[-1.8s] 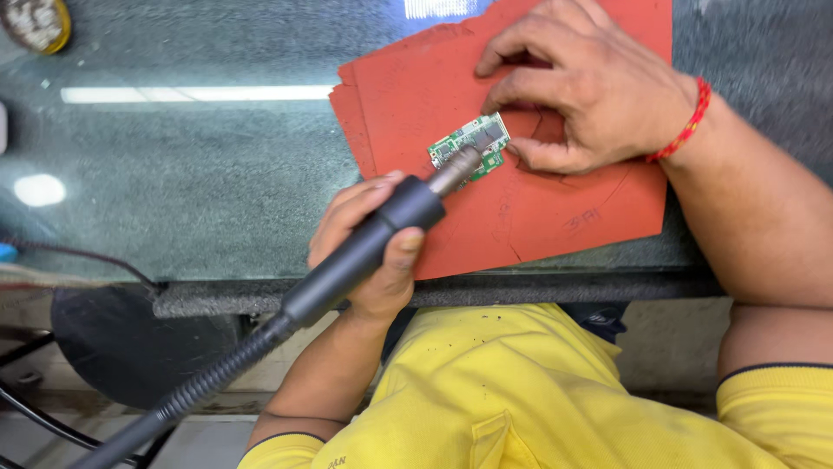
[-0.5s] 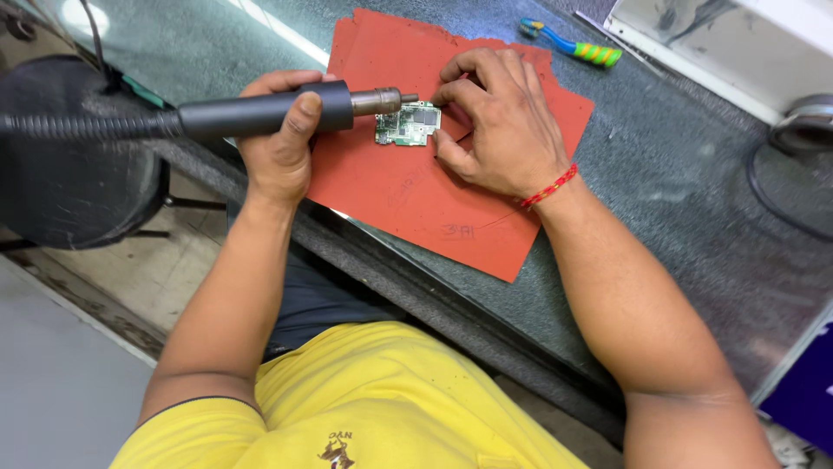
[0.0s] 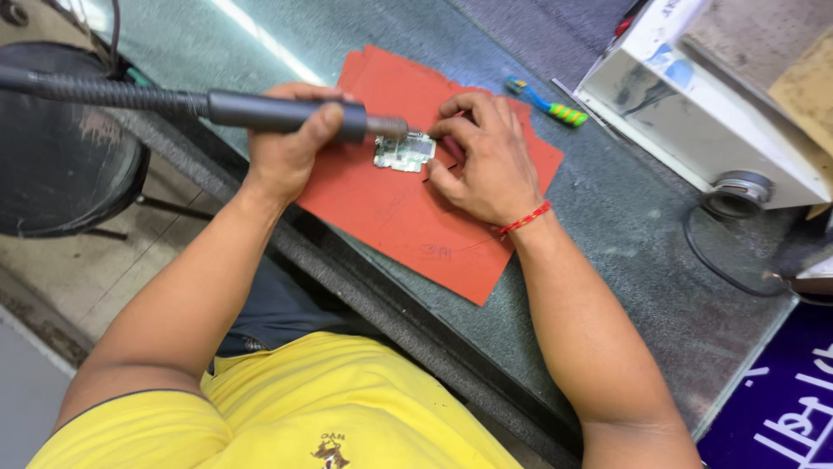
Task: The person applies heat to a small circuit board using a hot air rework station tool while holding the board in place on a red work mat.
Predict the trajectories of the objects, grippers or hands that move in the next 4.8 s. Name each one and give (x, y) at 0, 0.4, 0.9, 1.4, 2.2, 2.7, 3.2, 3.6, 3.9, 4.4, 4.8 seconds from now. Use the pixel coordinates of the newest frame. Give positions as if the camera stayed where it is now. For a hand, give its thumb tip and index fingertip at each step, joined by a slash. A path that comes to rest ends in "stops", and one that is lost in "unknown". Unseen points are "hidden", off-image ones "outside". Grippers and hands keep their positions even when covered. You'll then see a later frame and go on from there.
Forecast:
black hot air gun with metal nozzle: (292, 116) (288, 117) (293, 123) outside outside (318, 4) (322, 18) outside (322, 20) (330, 25) (333, 4)
small green circuit board: (405, 151) (405, 154) (403, 143) (418, 131) stops
left hand: (342, 106)/(342, 92) (330, 114)/(339, 101) (342, 131)/(348, 113) outside/(387, 4) (378, 25)/(385, 25) (364, 29)/(379, 30) (359, 42)/(382, 44) (365, 36)/(380, 39) (365, 49)/(382, 47) (372, 49)/(388, 51) (375, 35)/(388, 40)
right hand: (433, 165)/(436, 138) (432, 170)/(434, 141) (431, 162)/(434, 128) (444, 151)/(452, 124) (443, 140)/(453, 109) stops

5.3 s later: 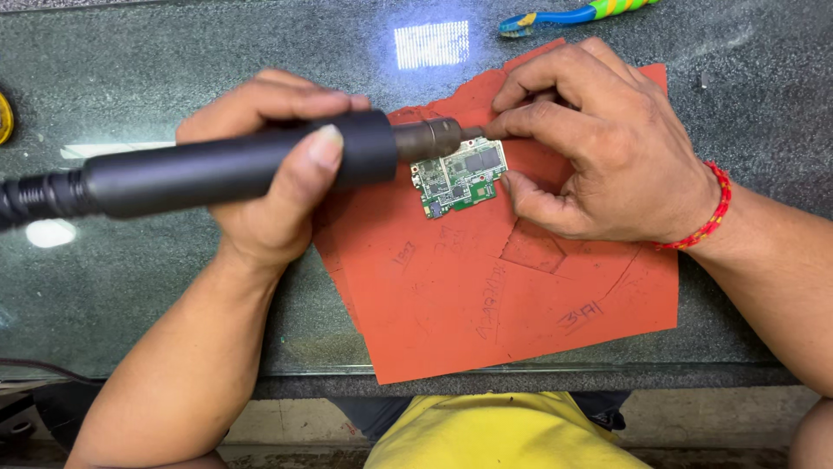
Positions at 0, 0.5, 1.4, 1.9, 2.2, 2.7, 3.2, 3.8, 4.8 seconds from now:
black hot air gun with metal nozzle: (250, 167) (251, 166) (272, 213) (275, 210) (266, 205) (269, 202) (276, 216) (257, 182) (256, 183)
left hand: (339, 156)/(348, 121) (347, 159)/(354, 122) (361, 191)/(363, 152) (356, 195)/(362, 148) (352, 186)/(357, 144) (357, 179)/(359, 142) (365, 200)/(370, 155) (354, 173)/(357, 136) (352, 173)/(356, 141)

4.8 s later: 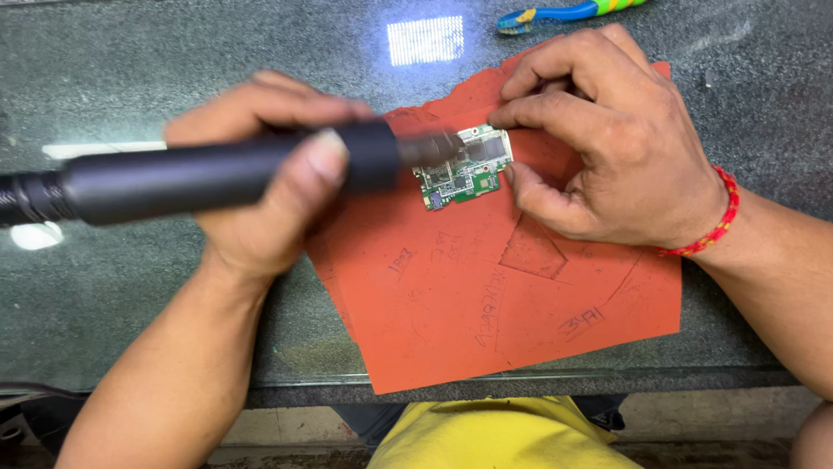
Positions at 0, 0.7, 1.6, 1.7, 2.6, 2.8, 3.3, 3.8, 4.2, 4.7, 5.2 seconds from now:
black hot air gun with metal nozzle: (239, 175) (238, 183) (261, 203) (244, 204) (259, 195) (244, 175) (240, 169) (239, 166) (254, 202) (253, 196) (235, 172)
small green circuit board: (462, 167) (461, 166) (460, 161) (460, 163) (460, 169) (461, 173) (459, 173) (455, 173) (457, 163) (453, 168) (460, 196)
left hand: (346, 164)/(349, 129) (343, 166)/(347, 121) (360, 194)/(362, 147) (347, 184)/(348, 134) (361, 192)/(362, 146) (351, 174)/(353, 137) (345, 159)/(349, 130) (342, 161)/(345, 125) (349, 187)/(357, 140) (344, 180)/(353, 139) (333, 138)/(337, 91)
right hand: (517, 165)/(507, 118) (516, 168)/(506, 121) (516, 168)/(506, 117) (516, 165)/(506, 117) (513, 171)/(502, 125) (514, 171)/(503, 129) (513, 171)/(502, 130) (509, 173)/(499, 128) (517, 167)/(507, 120) (508, 173)/(497, 124) (517, 198)/(504, 154)

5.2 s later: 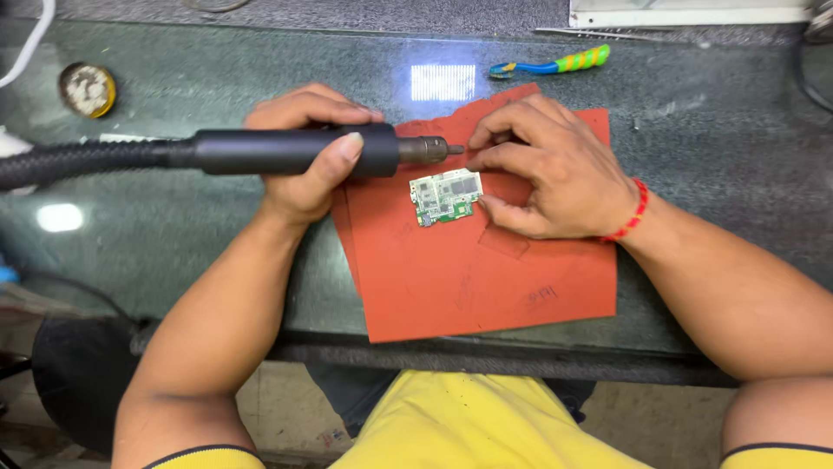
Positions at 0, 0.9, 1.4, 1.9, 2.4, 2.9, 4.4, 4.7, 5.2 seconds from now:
black hot air gun with metal nozzle: (302, 151) (310, 266) (321, 256) (318, 261) (318, 261) (322, 287) (326, 293) (310, 282) (308, 301)
small green circuit board: (445, 197) (446, 217) (443, 215) (436, 223) (438, 230) (436, 243) (436, 242) (438, 244) (438, 236)
left hand: (365, 137)/(371, 112) (351, 244)/(347, 219) (363, 230)/(356, 210) (358, 239)/(355, 219) (355, 231)/(354, 220) (355, 261)/(357, 243) (365, 257)/(357, 243) (353, 249)/(346, 233) (350, 272)/(344, 248)
right hand: (486, 204)/(477, 169) (487, 212)/(473, 187) (482, 213)/(470, 187) (475, 227)/(464, 194) (479, 235)/(466, 198) (472, 252)/(463, 215) (475, 245)/(464, 216) (476, 243)/(465, 214) (469, 246)/(461, 206)

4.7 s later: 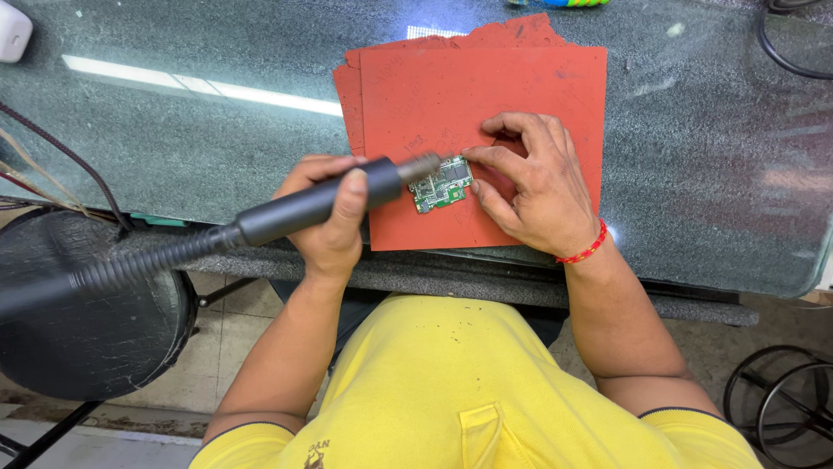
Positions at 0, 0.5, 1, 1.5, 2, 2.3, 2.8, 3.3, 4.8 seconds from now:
black hot air gun with metal nozzle: (323, 202) (321, 217) (335, 218) (336, 210) (337, 210) (335, 208) (332, 210) (331, 207) (339, 206)
left hand: (368, 172)/(358, 160) (366, 191)/(357, 173) (380, 203)/(370, 177) (394, 187)/(379, 159) (389, 190)/(375, 163) (391, 184)/(374, 159) (387, 189)/(374, 165) (378, 187)/(367, 163) (385, 188)/(371, 164)

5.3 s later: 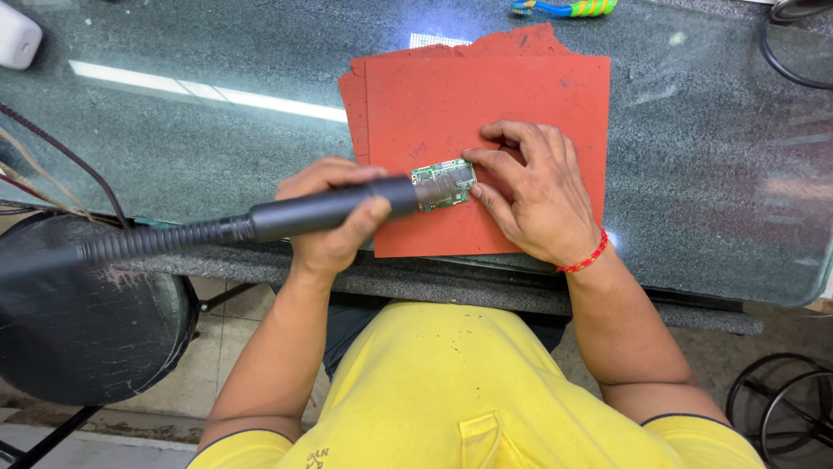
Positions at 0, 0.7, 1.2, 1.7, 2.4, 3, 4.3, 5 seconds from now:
black hot air gun with metal nozzle: (338, 208) (317, 201) (314, 202) (322, 215) (326, 220) (322, 215) (323, 198) (329, 208)
small green circuit board: (444, 184) (442, 185) (439, 177) (431, 170) (427, 173) (432, 173) stops
left hand: (383, 193)/(369, 169) (372, 183)/(358, 162) (362, 179)/(348, 166) (371, 196)/(356, 172) (373, 207)/(354, 183) (370, 197)/(355, 175) (378, 192)/(357, 164) (381, 197)/(362, 166)
right hand: (472, 193)/(468, 157) (471, 193)/(468, 156) (475, 185)/(467, 150) (470, 179)/(459, 145) (465, 180)/(459, 150) (470, 180)/(458, 146) stops

